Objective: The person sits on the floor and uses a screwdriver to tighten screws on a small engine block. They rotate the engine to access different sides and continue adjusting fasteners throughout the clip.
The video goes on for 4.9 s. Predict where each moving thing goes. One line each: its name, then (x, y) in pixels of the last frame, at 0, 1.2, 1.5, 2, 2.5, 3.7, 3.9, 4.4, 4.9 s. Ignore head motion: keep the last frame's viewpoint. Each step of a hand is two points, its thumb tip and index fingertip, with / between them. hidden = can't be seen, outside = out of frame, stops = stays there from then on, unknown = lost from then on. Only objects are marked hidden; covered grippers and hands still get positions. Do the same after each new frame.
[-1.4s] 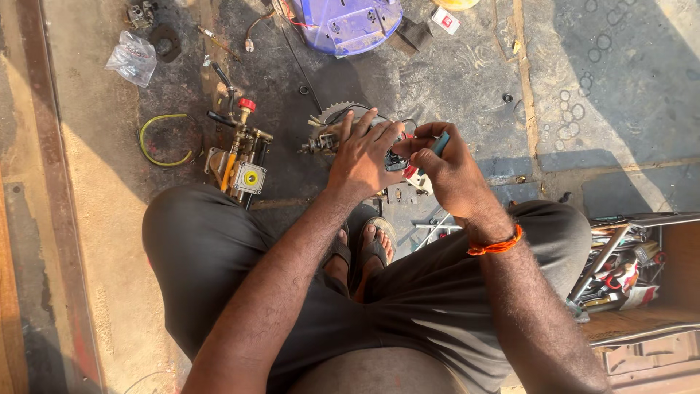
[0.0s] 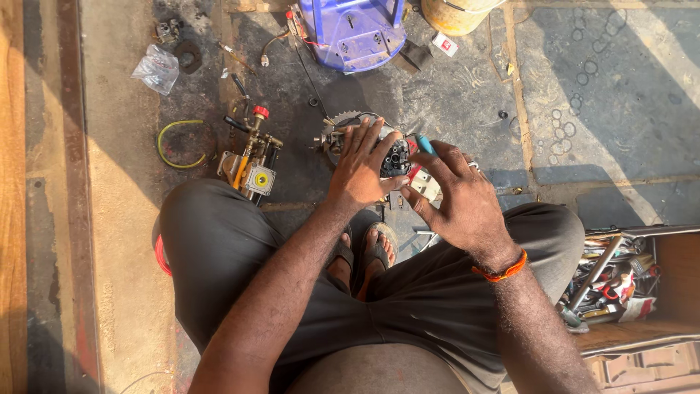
left hand: (409, 183)/(395, 132) (408, 157)/(400, 153) (405, 159)/(410, 144) (407, 159)/(400, 154) (399, 163)/(398, 157) (401, 167)/(398, 156) (402, 168)/(395, 155) (397, 165)/(402, 156) (405, 173)/(397, 156)
right hand: (410, 186)/(413, 157) (426, 160)/(422, 156) (418, 162)/(417, 159) (421, 161)/(420, 159) (405, 169)/(415, 154) stops

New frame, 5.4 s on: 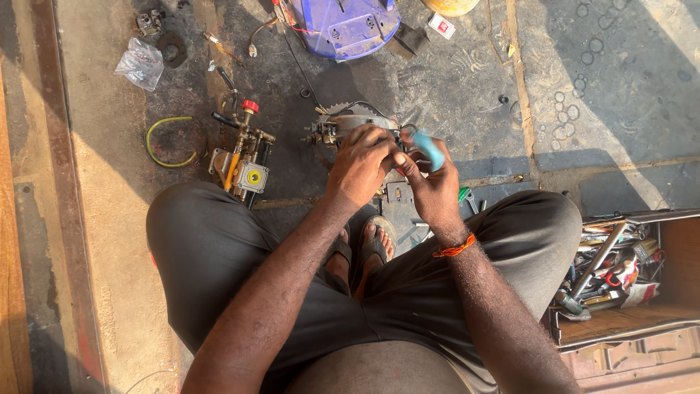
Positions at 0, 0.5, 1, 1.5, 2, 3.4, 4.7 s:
teal T-handle screwdriver: (422, 148) (419, 143) (428, 143) (424, 148) (425, 138) (422, 119) (411, 119)
left hand: (391, 159)/(393, 149) (400, 164)/(397, 147) (397, 157)/(397, 144) (396, 158)/(391, 147) (400, 169)/(390, 128) (400, 158)/(386, 124) (389, 138)/(390, 126)
right hand: (398, 161)/(402, 143) (405, 157)/(402, 149) (403, 153)/(407, 147) (398, 159)/(403, 140) (406, 154)/(399, 147) (398, 131)/(405, 123) (400, 136)/(402, 129)

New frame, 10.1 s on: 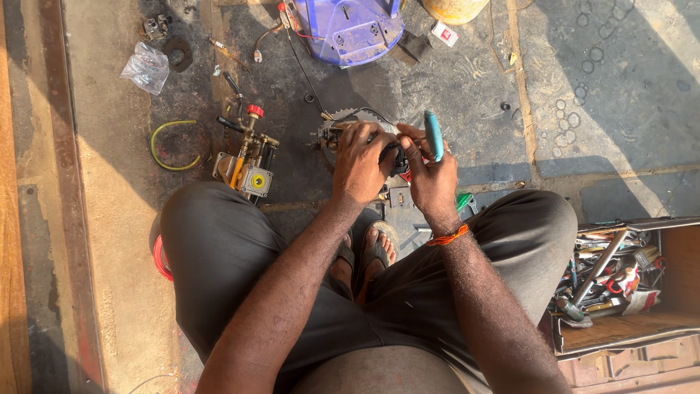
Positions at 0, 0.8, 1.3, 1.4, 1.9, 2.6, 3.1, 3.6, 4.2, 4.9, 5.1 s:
teal T-handle screwdriver: (431, 137) (455, 134) (453, 138) (452, 138) (452, 137) (448, 138) (437, 137) (435, 142) (427, 142) stops
right hand: (400, 143)/(403, 129) (436, 136)/(434, 145) (439, 140)/(435, 148) (438, 140)/(435, 149) (437, 142)/(434, 144) (434, 145)/(430, 145) (444, 147)/(437, 145) (438, 153)/(434, 153) (433, 150)/(431, 150) stops

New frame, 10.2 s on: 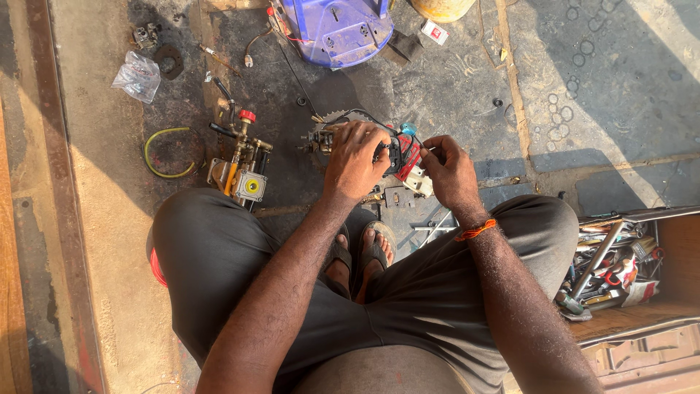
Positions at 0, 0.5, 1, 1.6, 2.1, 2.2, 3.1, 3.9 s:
left hand: (383, 149)/(383, 140) (387, 149)/(384, 140) (385, 149)/(380, 141) (387, 147)/(380, 141) (387, 149)/(380, 140) (388, 149)/(378, 141) (384, 156)/(383, 146) (384, 163)/(382, 155)

